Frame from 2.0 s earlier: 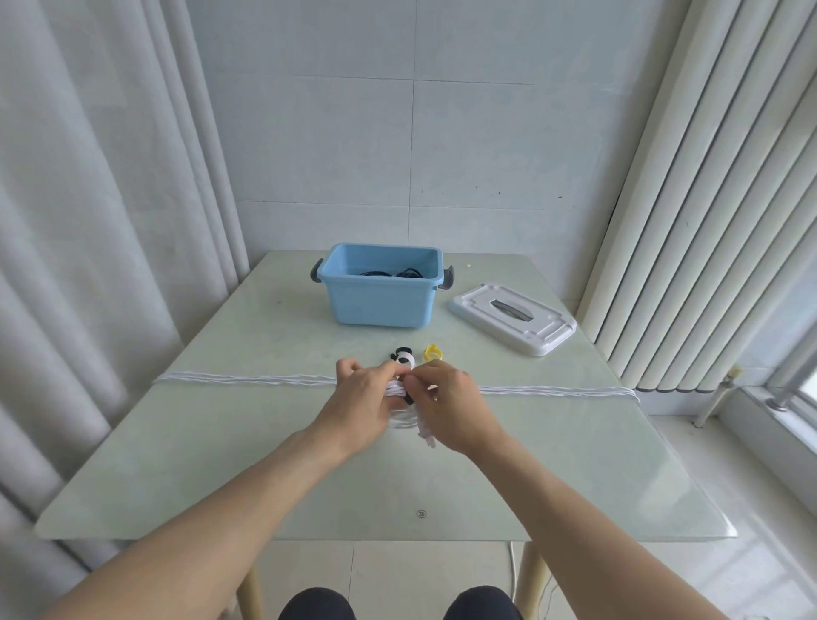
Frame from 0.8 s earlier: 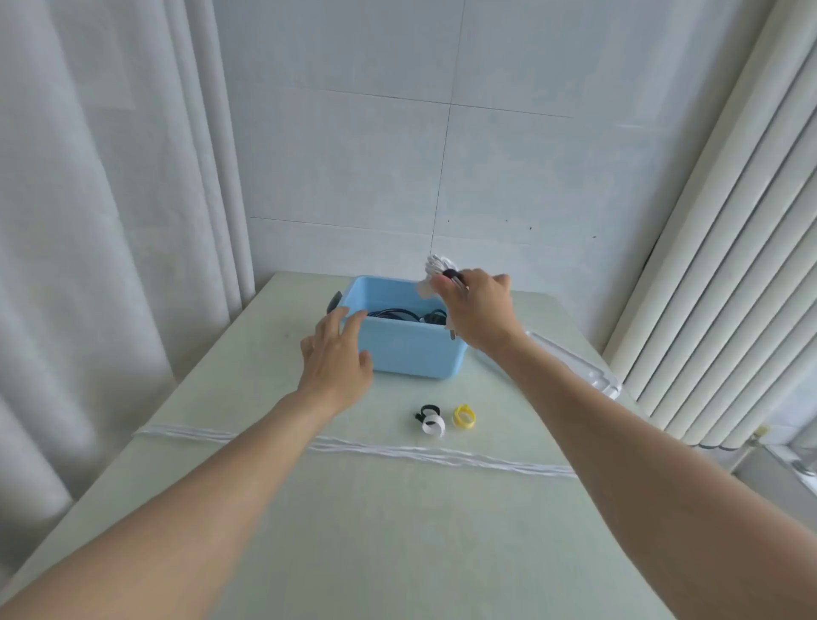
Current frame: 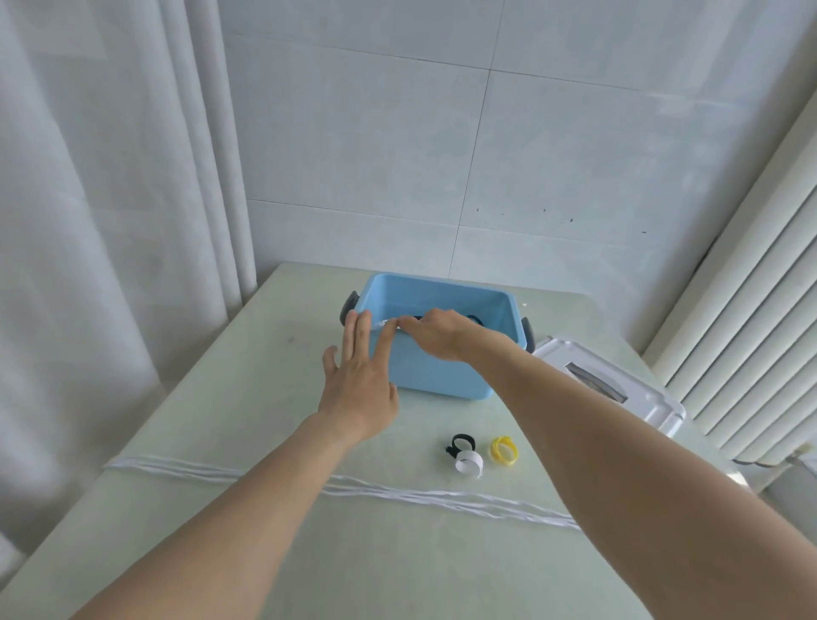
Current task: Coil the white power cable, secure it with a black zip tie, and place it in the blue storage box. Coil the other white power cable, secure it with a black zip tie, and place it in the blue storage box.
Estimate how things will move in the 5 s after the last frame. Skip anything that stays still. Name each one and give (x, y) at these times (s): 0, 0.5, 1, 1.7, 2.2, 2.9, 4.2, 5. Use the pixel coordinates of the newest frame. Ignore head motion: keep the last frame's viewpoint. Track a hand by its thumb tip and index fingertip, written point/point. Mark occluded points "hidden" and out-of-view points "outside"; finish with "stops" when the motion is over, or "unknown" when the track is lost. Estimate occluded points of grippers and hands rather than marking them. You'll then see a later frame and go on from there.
coiled white power cable with black tie: (415, 296) (400, 330) hidden hidden hidden hidden hidden hidden
long white power cable: hidden hidden (403, 522) (387, 572) outside outside outside outside
left hand: (386, 377)/(384, 316) (356, 410)/(375, 391) (339, 566)/(357, 535) (228, 541)/(205, 538) outside outside outside outside
right hand: (399, 317)/(414, 346) (434, 390)/(418, 375) (450, 555)/(436, 535) (496, 599)/(522, 618) outside outside outside outside

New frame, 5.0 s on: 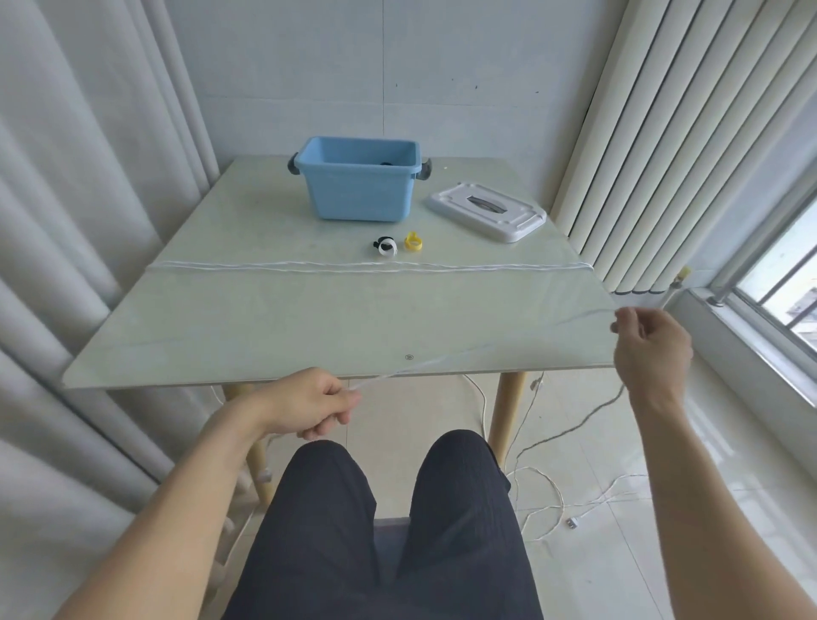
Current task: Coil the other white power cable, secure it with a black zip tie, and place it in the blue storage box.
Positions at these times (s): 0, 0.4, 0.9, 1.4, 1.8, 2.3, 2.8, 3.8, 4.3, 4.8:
long white power cable: (479, 349) (443, 405) (454, 323) (441, 338) (391, 325) (378, 423) (424, 394) (417, 349) (370, 344) (351, 332)
left hand: (357, 393)/(342, 420) (416, 359)/(419, 394) (405, 367)/(390, 401) (422, 358)/(406, 392) (314, 291)/(328, 285) (394, 362)/(402, 375) (436, 357)/(431, 419) (403, 332)/(405, 361) (351, 328)/(372, 305) (329, 311)/(335, 287)
right hand: (625, 315)/(616, 315) (415, 365)/(414, 381) (525, 316)/(531, 296) (471, 297)/(462, 336) (445, 377)/(449, 373) (414, 422)/(405, 428) (457, 367)/(456, 392) (441, 327)/(432, 337) (446, 380)/(449, 394) (439, 391)/(446, 413)

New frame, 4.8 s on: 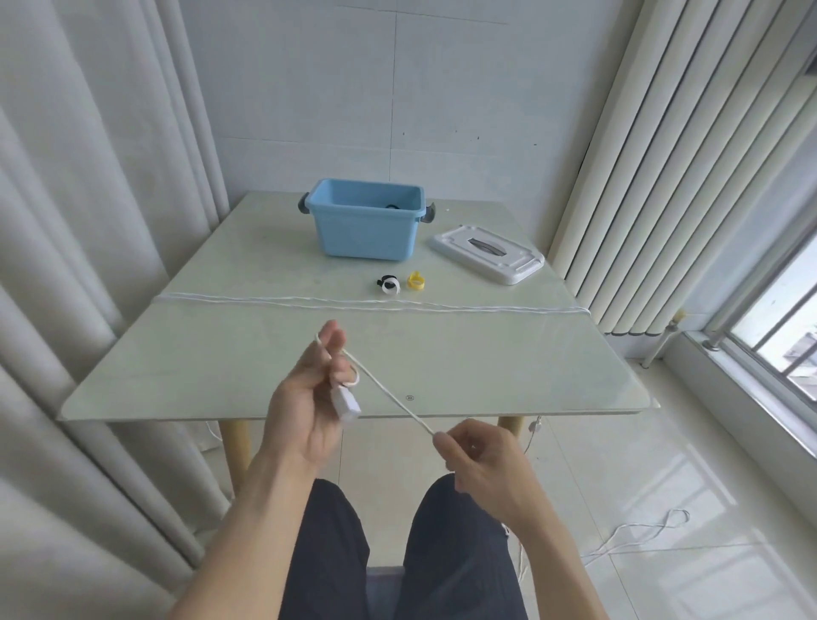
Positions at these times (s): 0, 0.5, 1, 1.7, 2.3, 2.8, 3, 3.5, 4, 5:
long white power cable: (355, 373) (363, 369) (418, 456) (420, 440) (406, 418) (371, 394) (379, 401) (429, 464) (424, 499) (373, 430)
left hand: (334, 351)/(341, 328) (360, 404)/(381, 378) (414, 437)/(387, 461) (391, 397)/(393, 433) (375, 388)/(358, 419) (342, 358)/(353, 350) (364, 367)/(375, 358) (435, 440)/(446, 467) (430, 478)/(418, 508) (330, 416)/(332, 441)
right hand: (439, 435)/(446, 458) (429, 512)/(443, 524) (460, 410)/(438, 429) (440, 429)/(412, 434) (473, 424)/(467, 460) (445, 471)/(448, 485) (444, 459)/(444, 491) (454, 437)/(457, 465) (437, 487)/(455, 492) (441, 456)/(435, 461)

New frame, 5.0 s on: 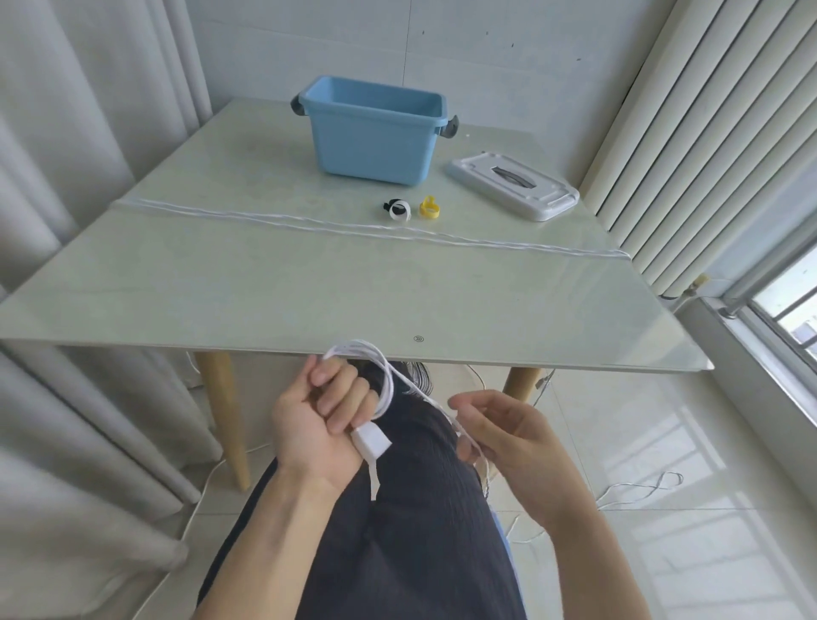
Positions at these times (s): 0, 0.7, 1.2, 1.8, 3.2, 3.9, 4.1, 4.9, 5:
long white power cable: (374, 373) (417, 376) (431, 481) (417, 435) (409, 444) (388, 415) (356, 415) (409, 434) (408, 446)
left hand: (321, 354)/(322, 383) (439, 391)/(442, 392) (450, 411)/(420, 481) (418, 391)/(385, 433) (416, 395)/(423, 455) (352, 384)/(323, 409) (310, 401)/(298, 425) (414, 401)/(419, 444) (415, 394)/(413, 451)
right hand: (456, 409)/(447, 414) (409, 479)/(383, 477) (445, 431)/(451, 425) (441, 400)/(423, 454) (427, 436)/(425, 420) (420, 433)/(419, 429) (429, 446)/(434, 451) (400, 443)/(392, 446) (398, 440)/(410, 429)

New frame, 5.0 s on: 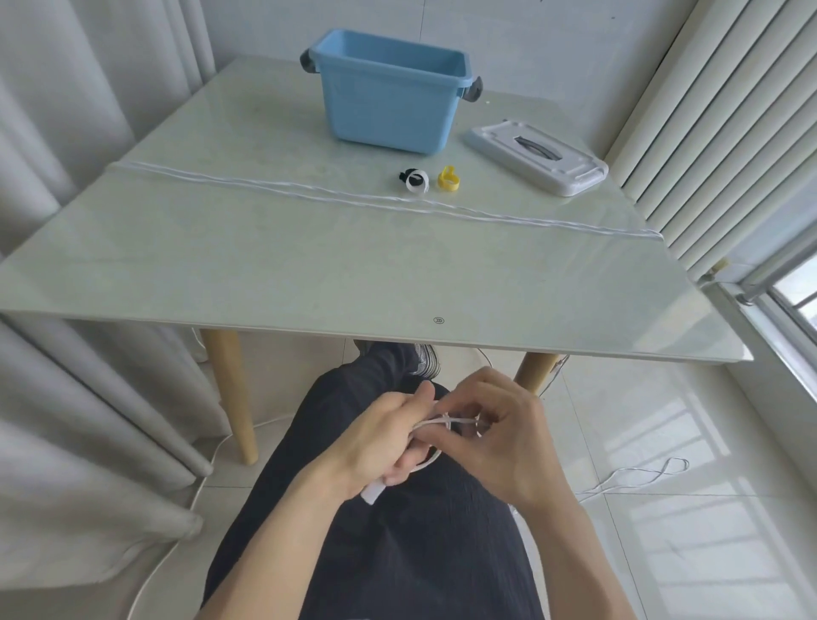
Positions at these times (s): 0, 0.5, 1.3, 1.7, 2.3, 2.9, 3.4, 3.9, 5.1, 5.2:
long white power cable: (428, 435) (430, 436) (350, 413) (409, 417) (425, 416) (412, 412) (407, 428) (476, 447) (392, 412) (391, 409)
left hand: (435, 379)/(432, 440) (423, 388)/(387, 423) (301, 376)/(317, 398) (417, 382)/(422, 415) (400, 368)/(380, 419) (363, 376)/(356, 411) (409, 378)/(394, 409) (504, 407)/(489, 427) (375, 377)/(370, 381) (389, 379)/(382, 380)
right hand: (416, 428)/(430, 417) (427, 389)/(432, 399) (412, 484)/(425, 492) (427, 428)/(415, 436) (452, 371)/(426, 402) (452, 389)/(454, 447) (535, 439)/(546, 471) (684, 464)/(656, 490) (449, 469)/(437, 477) (441, 486)/(439, 501)

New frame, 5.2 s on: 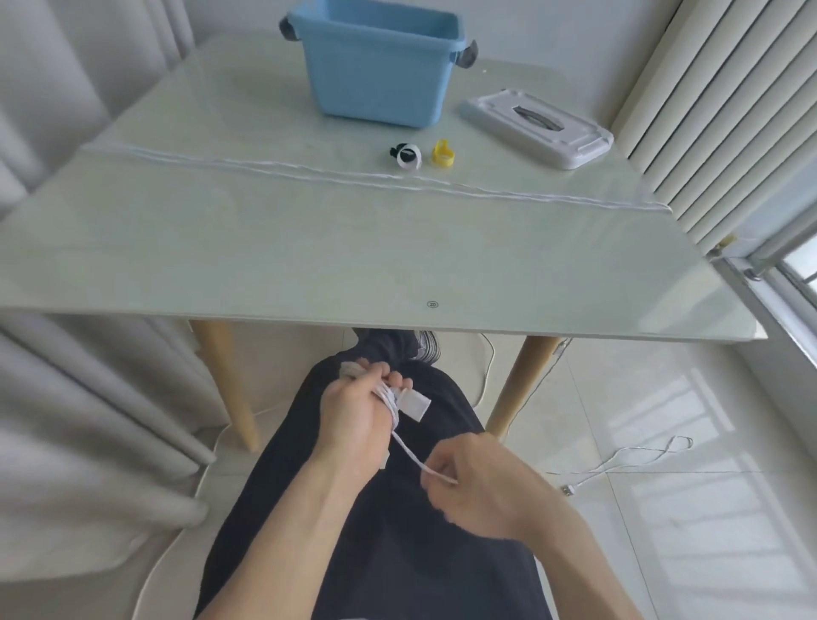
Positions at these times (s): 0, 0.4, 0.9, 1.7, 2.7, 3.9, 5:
long white power cable: (386, 398) (416, 442) (413, 433) (385, 392) (417, 402) (435, 395) (400, 412)
left hand: (383, 367)/(375, 368) (424, 454)/(433, 461) (410, 386)/(385, 422) (389, 364)/(393, 356) (392, 353)/(370, 394) (434, 353)/(425, 425) (393, 368)/(391, 397)
right hand: (438, 476)/(436, 491) (432, 434)/(438, 448) (460, 395)/(459, 425) (433, 482)/(436, 486) (461, 398)/(458, 405) (436, 417)/(428, 412) (427, 380)/(404, 400)

